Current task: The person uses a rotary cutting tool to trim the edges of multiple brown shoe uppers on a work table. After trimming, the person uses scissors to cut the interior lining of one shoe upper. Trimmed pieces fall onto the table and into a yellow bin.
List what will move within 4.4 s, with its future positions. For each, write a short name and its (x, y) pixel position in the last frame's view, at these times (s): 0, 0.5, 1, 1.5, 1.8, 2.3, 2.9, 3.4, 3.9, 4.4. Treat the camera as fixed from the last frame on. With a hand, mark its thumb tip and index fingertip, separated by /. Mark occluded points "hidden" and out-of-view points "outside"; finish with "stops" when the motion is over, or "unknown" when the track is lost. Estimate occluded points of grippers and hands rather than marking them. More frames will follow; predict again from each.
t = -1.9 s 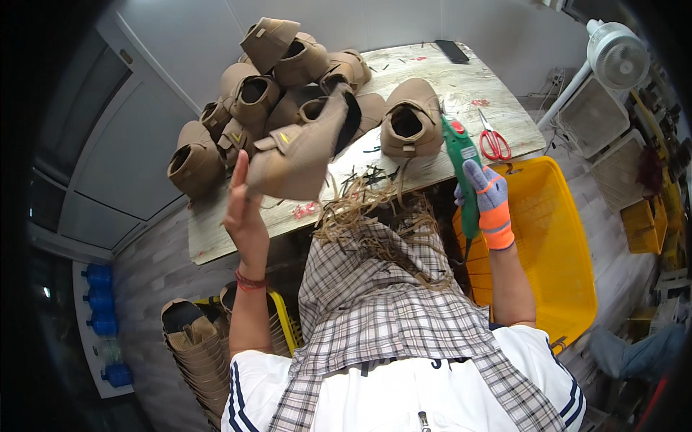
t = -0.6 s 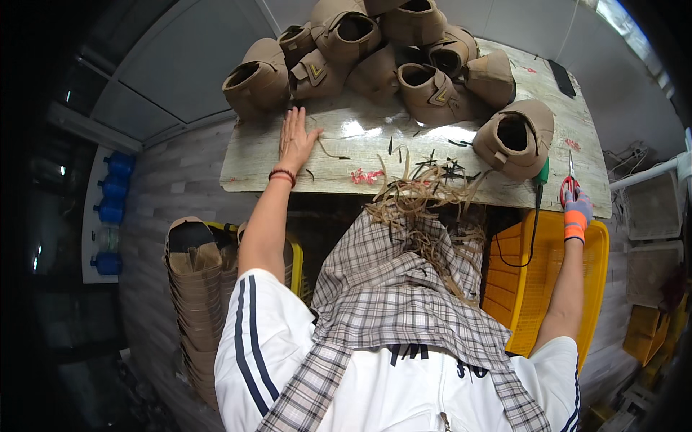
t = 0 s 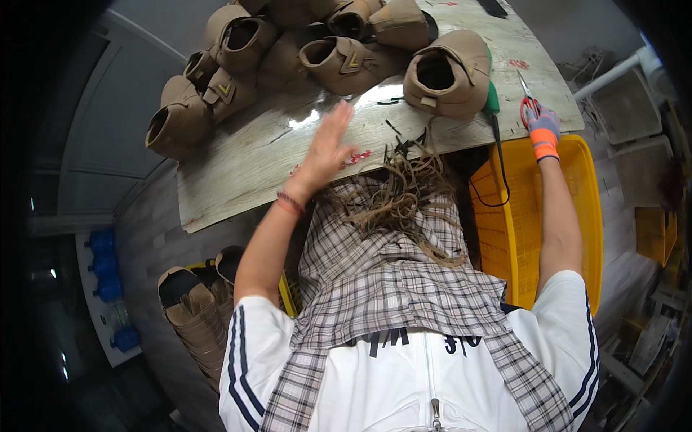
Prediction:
brown shoe upper: (449, 73) (449, 73) (438, 57) (335, 242) (338, 268) (330, 267) (335, 259) (343, 252) (344, 252) (337, 254)
red-handled scissors: (528, 99) (525, 96) (545, 141) (442, 199) (390, 240) (372, 241) (368, 242) (370, 238) (370, 237) (382, 206)
bunch of brown fabric trimmings: (402, 189) (418, 210) (399, 201) stops
left hand: (364, 155)/(357, 115) (448, 221)/(473, 204) (403, 56)/(400, 46) (261, 243)/(277, 240) (273, 280)/(295, 276) (271, 276)/(297, 271) (300, 271)/(307, 265) (307, 267)/(310, 254) (311, 271)/(307, 257) (299, 273)/(298, 256)
right hand: (527, 109)/(537, 106) (523, 108)/(533, 108) (533, 144)/(537, 145) (436, 226)/(448, 199) (404, 247)/(406, 228) (393, 244)/(389, 227) (387, 243)/(382, 225) (391, 239)/(388, 222) (391, 236)/(389, 222) (397, 223)/(399, 210)

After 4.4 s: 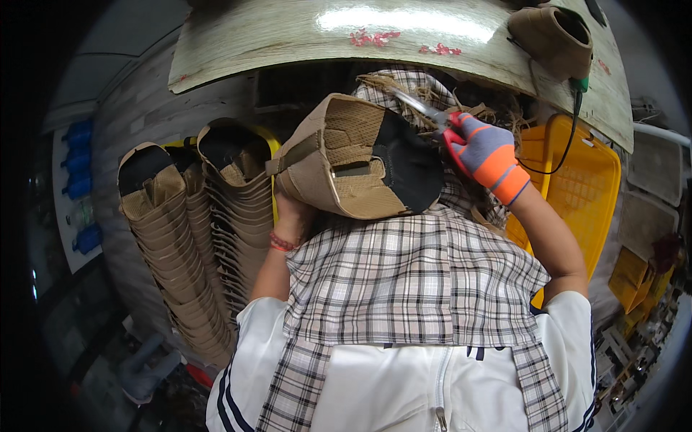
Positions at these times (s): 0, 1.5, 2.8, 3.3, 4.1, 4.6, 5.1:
brown shoe upper: (355, 157) (356, 173) (357, 173) (355, 171) (358, 175) (352, 171) (351, 167)
red-handled scissors: (436, 117) (409, 197) (408, 197) (414, 179) (415, 195) (386, 177) (393, 167)
left hand: (298, 168)/(303, 147) (315, 195)/(313, 180) (318, 193)/(319, 177) (318, 192)/(321, 180) (318, 193)/(320, 178) (317, 193)/(322, 182) (312, 188)/(317, 180)
right hand: (444, 144)/(450, 130) (434, 212)/(430, 189) (430, 210)/(433, 188) (436, 188)/(437, 167) (437, 201)/(442, 185) (406, 184)/(408, 166) (415, 177)/(423, 160)

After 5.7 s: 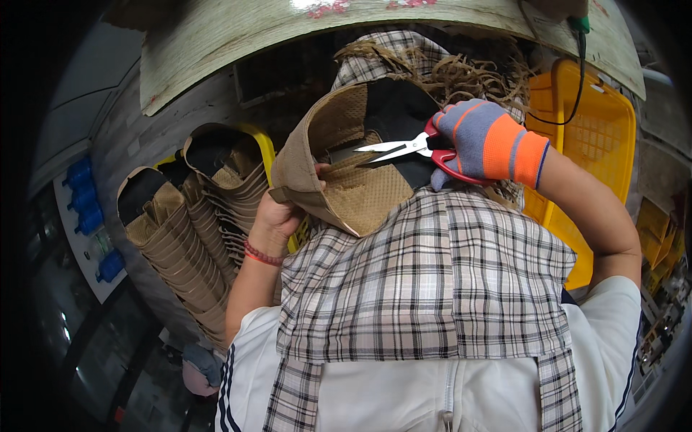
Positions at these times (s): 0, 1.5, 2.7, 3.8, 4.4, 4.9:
brown shoe upper: (348, 154) (348, 150) (347, 138) outside outside outside
red-handled scissors: (416, 146) (407, 147) (405, 136) (442, 130) (519, 160) (554, 173)
bunch of brown fabric trimmings: (470, 79) (470, 79) (470, 79) (470, 79) (488, 87) (520, 121)
left hand: (314, 185)/(315, 162) (298, 171)/(302, 157) (296, 137)/(297, 119) (213, 9)/outside (445, 109)/(433, 49) (514, 109)/(531, 89)
right hand: (439, 160)/(441, 130) (416, 168)/(447, 156) (422, 162)/(431, 160) (439, 143)/(453, 147) (512, 163)/(500, 185) (545, 174)/(525, 184)

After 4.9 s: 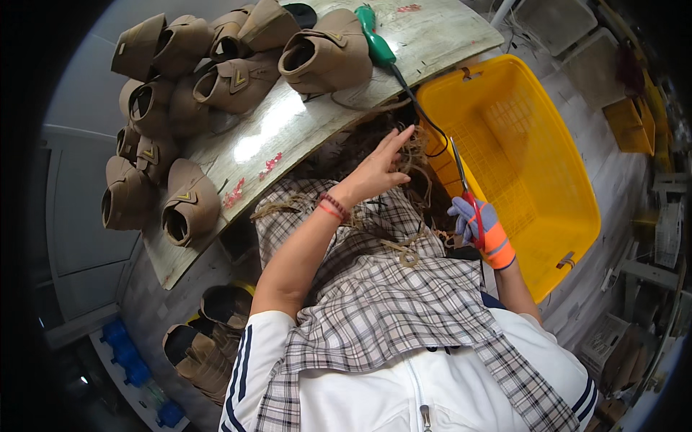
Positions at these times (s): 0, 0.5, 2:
brown shoe upper: (327, 54) (327, 54) (316, 250)
red-handled scissors: (466, 189) (463, 188) (345, 215)
bunch of brown fabric trimmings: (405, 178) (365, 212) hidden
left hand: (399, 171)/(404, 143) (337, 89)/(328, 73) (279, 273)/(278, 263)
right hand: (456, 199)/(452, 215) (450, 192)/(446, 206) (365, 213)/(355, 200)

